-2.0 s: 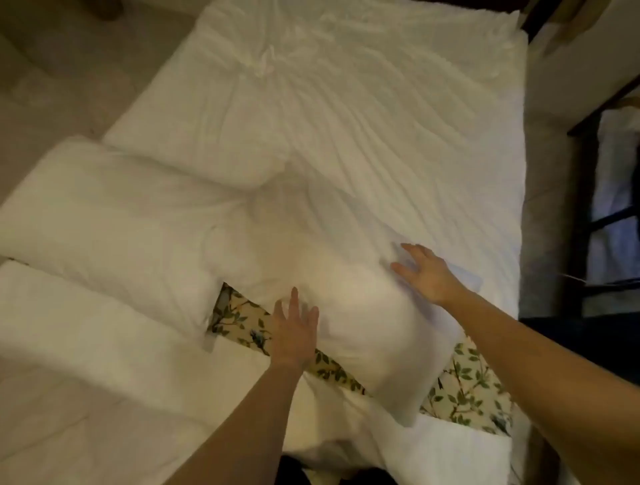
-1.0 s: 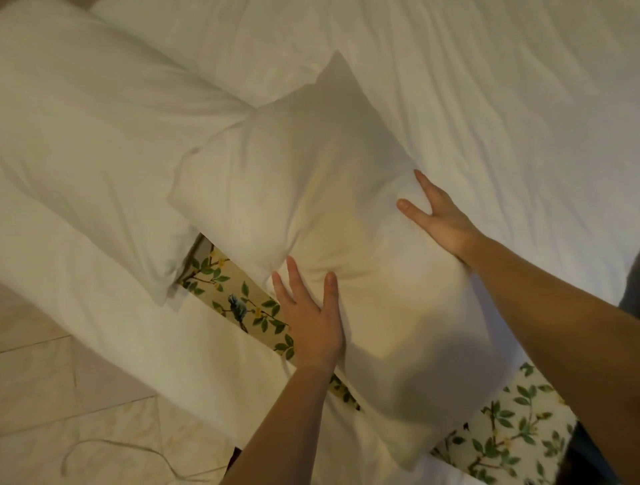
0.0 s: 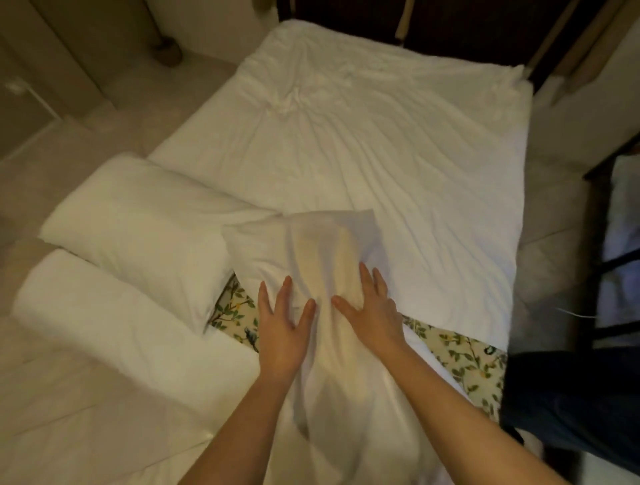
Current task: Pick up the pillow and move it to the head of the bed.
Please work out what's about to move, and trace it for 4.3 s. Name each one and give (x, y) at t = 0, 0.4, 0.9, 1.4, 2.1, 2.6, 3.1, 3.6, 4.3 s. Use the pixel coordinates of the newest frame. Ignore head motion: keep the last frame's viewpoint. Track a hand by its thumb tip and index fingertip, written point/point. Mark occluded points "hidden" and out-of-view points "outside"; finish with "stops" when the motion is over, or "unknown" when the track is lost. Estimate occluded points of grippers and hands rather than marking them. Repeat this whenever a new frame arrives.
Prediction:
white pillow: (335, 345) (336, 403) (247, 455) outside outside outside outside outside outside
left hand: (313, 300)/(291, 277) (324, 353)/(292, 310) (202, 407)/(168, 347) outside outside outside outside outside outside
right hand: (334, 296)/(362, 264) (343, 346)/(381, 303) (274, 372)/(328, 320) outside/(31, 331) outside outside outside outside outside

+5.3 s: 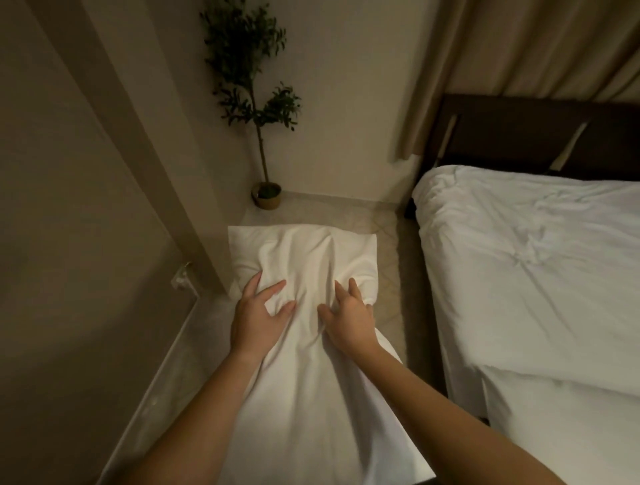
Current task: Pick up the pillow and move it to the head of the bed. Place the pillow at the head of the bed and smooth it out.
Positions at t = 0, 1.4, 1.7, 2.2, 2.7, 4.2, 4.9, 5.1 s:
white pillow: (305, 348) (398, 166) (421, 157) (466, 140) (498, 142) (543, 141) (632, 180) outside
left hand: (293, 303)/(285, 285) (407, 139)/(409, 132) (431, 132)/(434, 125) (476, 116)/(481, 110) (515, 121)/(522, 116) (561, 126)/(563, 125) outside outside
right hand: (321, 304)/(335, 284) (421, 148)/(436, 150) (445, 142)/(460, 143) (494, 128)/(504, 129) (530, 131)/(537, 136) (570, 131)/(578, 139) outside outside

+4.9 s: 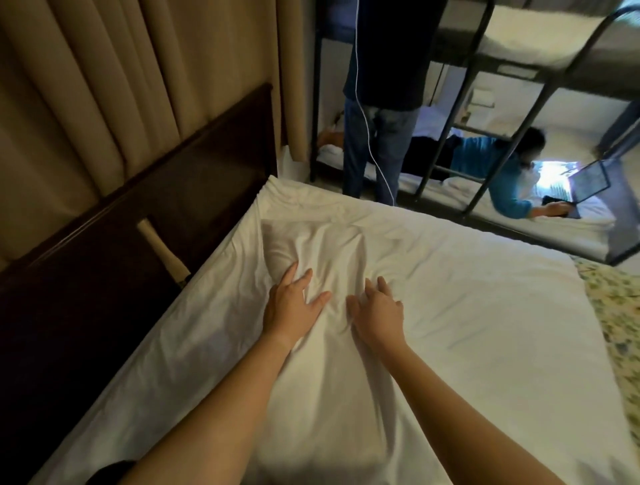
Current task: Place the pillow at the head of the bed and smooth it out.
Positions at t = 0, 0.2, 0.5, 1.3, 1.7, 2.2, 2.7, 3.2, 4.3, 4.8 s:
white pillow: (332, 340) (325, 313) (291, 265) (262, 223) (271, 219) (294, 218) (312, 216) (290, 216) (277, 218) (274, 226)
left hand: (330, 292)/(310, 270) (323, 259)/(307, 238) (290, 215)/(284, 200) (258, 186)/(257, 177) (264, 180)/(263, 170) (290, 181)/(283, 171) (308, 181)/(299, 171) (287, 184)/(281, 175) (260, 192)/(259, 180) (250, 206)/(249, 198)
right hand: (353, 295)/(364, 282) (348, 264)/(360, 253) (312, 224)/(324, 219) (273, 192)/(285, 188) (281, 185)/(293, 180) (308, 187)/(317, 184) (327, 185)/(332, 181) (303, 190)/(310, 188) (274, 200)/(289, 195) (271, 210)/(282, 206)

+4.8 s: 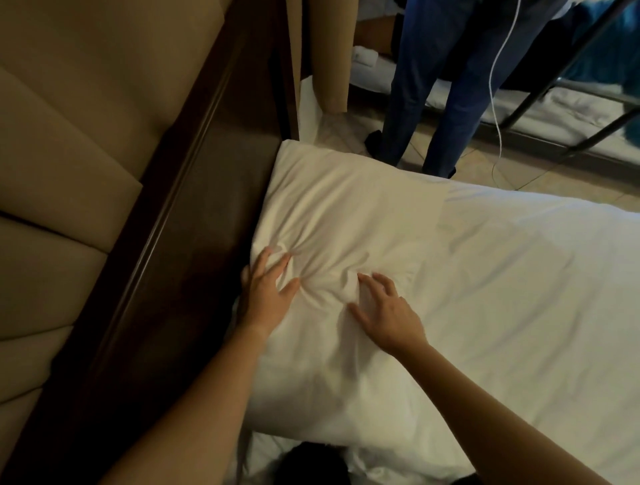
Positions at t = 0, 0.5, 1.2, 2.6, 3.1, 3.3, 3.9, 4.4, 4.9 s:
left hand: (296, 281)/(289, 259) (325, 250)/(321, 222) (300, 265)/(288, 239) (293, 367)/(289, 336) (283, 369)/(277, 338) (290, 370)/(283, 338) (408, 337)/(411, 296) (523, 427)/(507, 377) outside/(423, 441)
right hand: (350, 302)/(361, 276) (350, 237)/(364, 212) (387, 268)/(405, 250) (316, 378)/(338, 344) (337, 381)/(358, 347) (340, 388)/(361, 348) (450, 396)/(477, 354) outside/(631, 422) outside/(521, 431)

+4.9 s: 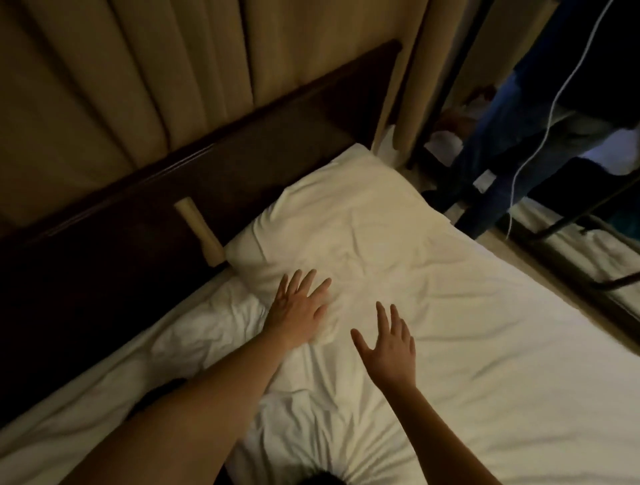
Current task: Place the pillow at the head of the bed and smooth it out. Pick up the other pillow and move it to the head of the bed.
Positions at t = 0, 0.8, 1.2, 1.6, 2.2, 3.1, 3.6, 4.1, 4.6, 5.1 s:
left hand: (324, 300)/(327, 275) (259, 278)/(278, 256) (290, 309)/(312, 287) (324, 388)/(345, 358) (250, 478)/(269, 429) outside outside outside unknown
right hand: (354, 330)/(382, 303) (272, 311)/(317, 300) (295, 344)/(345, 340) (336, 450)/(393, 441) outside outside outside unknown

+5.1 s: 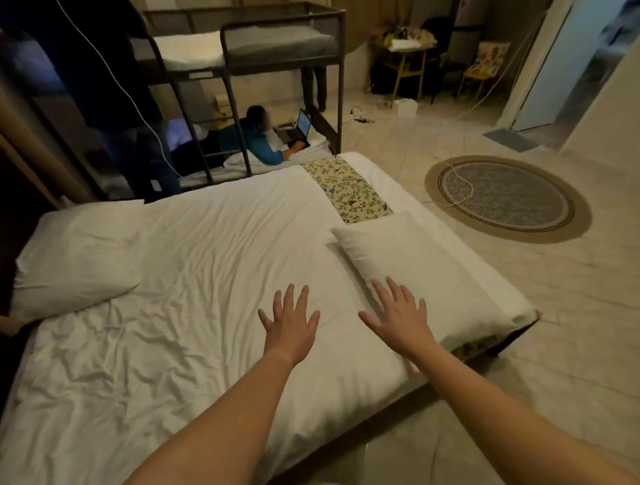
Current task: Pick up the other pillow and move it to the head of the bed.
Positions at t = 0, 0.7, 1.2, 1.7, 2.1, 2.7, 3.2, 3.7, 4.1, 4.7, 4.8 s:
white pillow: (425, 280) (425, 280) (425, 280) (425, 280) (425, 280) (425, 280) (425, 280) (410, 276) (415, 268) (447, 249) (453, 247)
left hand: (315, 310)/(303, 285) (420, 271)/(407, 251) (435, 234)/(423, 220) (438, 229)/(422, 219) (444, 234)/(425, 228) (419, 243)/(405, 239) (395, 255)/(379, 250) (391, 256)/(373, 250) (401, 247)/(382, 240) (441, 221)/(417, 217) (448, 218)/(422, 215)
right hand: (361, 309)/(376, 279) (461, 270)/(471, 246) (475, 233)/(483, 216) (477, 222)/(475, 207) (479, 226)/(470, 213) (458, 234)/(453, 224) (434, 239)/(434, 231) (429, 243)/(431, 234) (427, 235)/(430, 224) (457, 215)/(455, 202) (464, 213)/(460, 199)

